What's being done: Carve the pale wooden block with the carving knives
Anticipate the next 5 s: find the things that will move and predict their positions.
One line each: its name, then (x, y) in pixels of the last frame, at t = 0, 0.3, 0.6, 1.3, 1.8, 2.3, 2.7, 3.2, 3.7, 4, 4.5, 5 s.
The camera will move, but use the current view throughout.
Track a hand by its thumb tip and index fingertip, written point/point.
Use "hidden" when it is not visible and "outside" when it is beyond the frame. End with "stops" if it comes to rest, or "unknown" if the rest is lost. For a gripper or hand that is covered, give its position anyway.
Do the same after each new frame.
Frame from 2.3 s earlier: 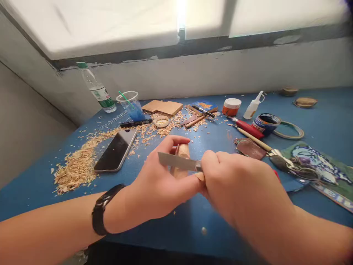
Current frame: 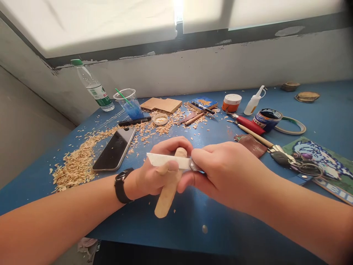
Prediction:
pale wooden block: (170, 185) (170, 189) (170, 189) (172, 190) (174, 191) (176, 198) (176, 201) (179, 203) (178, 201) (178, 200) (188, 200) (187, 196)
red-handled utility knife with long blade: (189, 164) (189, 167) (191, 164) (188, 169) (191, 164) (190, 177) (192, 174) (195, 185) (194, 178) (196, 167) (203, 182) (202, 184)
left hand: (186, 162)/(192, 160) (187, 169)/(189, 165) (186, 157)/(187, 164) (180, 172)/(185, 166) (186, 165)/(185, 166) (196, 200)/(188, 173) (195, 193)/(189, 174) (203, 225)/(195, 175) (199, 198)/(190, 175) (192, 177)/(184, 172) (208, 211)/(197, 169) (207, 207)/(195, 166)
right hand: (175, 177)/(196, 168) (174, 180)/(196, 170) (179, 173)/(205, 172) (181, 186)/(202, 175) (188, 170)/(209, 168) (191, 187)/(210, 183) (189, 182)/(216, 179) (189, 193)/(219, 186) (195, 178)/(217, 181) (188, 177)/(217, 173) (208, 197)/(229, 190) (205, 193)/(229, 190)

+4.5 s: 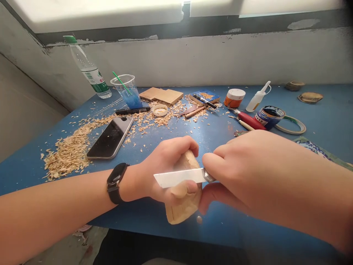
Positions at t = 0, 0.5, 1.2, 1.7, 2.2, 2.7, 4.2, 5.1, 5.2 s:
pale wooden block: (185, 191) (184, 188) (177, 185) (183, 180) (180, 175) (181, 178) (181, 164) (177, 156) (178, 157)
red-handled utility knife with long blade: (201, 175) (200, 177) (200, 158) (199, 165) (199, 155) (200, 167) (204, 149) (203, 138) (201, 141)
left hand: (205, 203)/(195, 162) (205, 199)/(193, 158) (188, 156)/(186, 156) (195, 164)/(195, 151) (191, 146)/(189, 151) (195, 168)/(192, 152) (191, 146)/(188, 138) (186, 131)/(180, 139) (188, 134)/(183, 139)
right hand: (205, 190)/(227, 184) (202, 186)/(226, 184) (199, 167)/(227, 173) (206, 182)/(226, 183) (202, 169)/(226, 172) (208, 181)/(227, 184) (200, 164)/(224, 161) (190, 153)/(218, 148) (191, 157)/(216, 151)

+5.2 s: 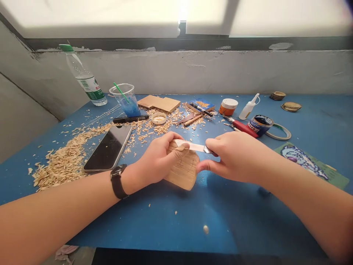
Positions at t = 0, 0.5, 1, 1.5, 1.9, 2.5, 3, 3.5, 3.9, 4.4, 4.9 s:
pale wooden block: (182, 166) (184, 170) (183, 170) (182, 175) (183, 175) (181, 166) (179, 164) (178, 162) (181, 161) (185, 154) (188, 149)
red-handled utility knife with long blade: (203, 149) (196, 153) (196, 156) (198, 153) (196, 167) (195, 153) (194, 151) (196, 147) (193, 158) (190, 166) (191, 159)
left hand: (192, 144)/(186, 148) (196, 152)/(190, 148) (194, 155)/(188, 149) (193, 152)/(182, 152) (193, 169)/(186, 152) (191, 152)/(185, 146) (191, 148)/(183, 146) (188, 140)/(180, 145) (189, 162)/(179, 144) (199, 180)/(196, 128) (208, 171)/(200, 123)
right hand: (194, 166)/(217, 159) (192, 188)/(206, 166) (194, 181)/(208, 165) (189, 183)/(211, 163) (194, 187)/(207, 173) (194, 166)/(206, 160) (191, 164)/(204, 156) (190, 164)/(208, 155) (186, 174)/(205, 173) (188, 173)/(201, 173) (199, 157)/(201, 160)

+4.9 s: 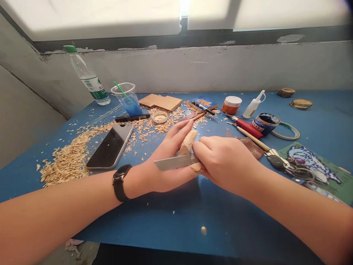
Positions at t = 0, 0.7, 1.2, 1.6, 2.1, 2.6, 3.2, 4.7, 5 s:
pale wooden block: (186, 149) (178, 156) (179, 154) (184, 151) (184, 151) (188, 150) (184, 149) (182, 148) (188, 149)
red-handled utility knife with long blade: (190, 159) (183, 146) (188, 141) (187, 151) (193, 141) (189, 153) (188, 150) (193, 141) (191, 154)
left hand: (206, 172)/(200, 122) (202, 158)/(197, 155) (207, 151)/(199, 152) (214, 167)/(196, 166) (213, 153)/(201, 162) (216, 165)/(201, 163) (213, 164)/(198, 158) (212, 151)/(199, 156) (216, 165)/(203, 161)
right hand: (198, 157)/(201, 160) (194, 148)/(196, 149) (196, 149)/(201, 154) (198, 154)/(202, 154) (200, 150)/(206, 153) (206, 155)/(203, 154) (201, 156)/(205, 155) (206, 149)/(210, 150) (208, 156)/(207, 155)

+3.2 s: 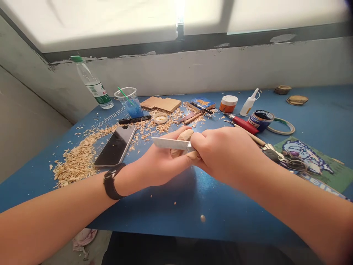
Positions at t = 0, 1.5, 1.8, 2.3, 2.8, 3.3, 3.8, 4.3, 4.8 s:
pale wooden block: (182, 144) (180, 143) (186, 144) (183, 140) (180, 139) (184, 140) (187, 140) (187, 141) (191, 145)
red-handled utility knife with long blade: (187, 146) (192, 138) (189, 150) (189, 144) (190, 142) (189, 146) (190, 145) (191, 146) (197, 153)
left hand: (208, 155)/(195, 152) (206, 144)/(196, 150) (210, 156)/(200, 154) (209, 151)/(195, 153) (212, 148)/(190, 152) (212, 155)/(195, 151) (207, 153)/(202, 132) (210, 155)/(200, 129) (214, 158)/(196, 159)
right hand: (198, 151)/(202, 150) (203, 144)/(207, 146) (205, 150)/(204, 150) (202, 148)/(205, 149) (205, 145)/(206, 147) (204, 151)/(205, 151) (204, 147)/(205, 147) (201, 153)/(207, 155) (215, 157)/(216, 160)

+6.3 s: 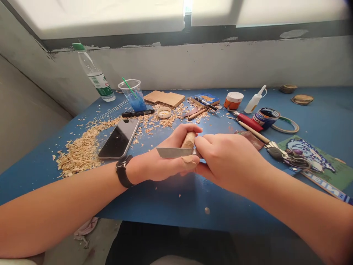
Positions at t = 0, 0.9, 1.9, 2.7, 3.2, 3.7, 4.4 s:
pale wooden block: (188, 147) (175, 153) (183, 153) (183, 157) (182, 156) (182, 157) (185, 156)
red-handled utility knife with long blade: (191, 152) (191, 139) (203, 137) (201, 141) (200, 142) (205, 137) (202, 141)
left hand: (206, 162)/(205, 138) (183, 116)/(192, 125) (189, 124)/(188, 135) (194, 134)/(193, 138) (191, 132)/(188, 137) (192, 131)/(191, 140) (194, 134)/(194, 140)
right hand: (187, 160)/(199, 152) (180, 150)/(192, 150) (189, 148)/(211, 149) (190, 149)/(208, 150) (190, 150)/(206, 152) (188, 151)/(212, 150) (193, 150)/(212, 150)

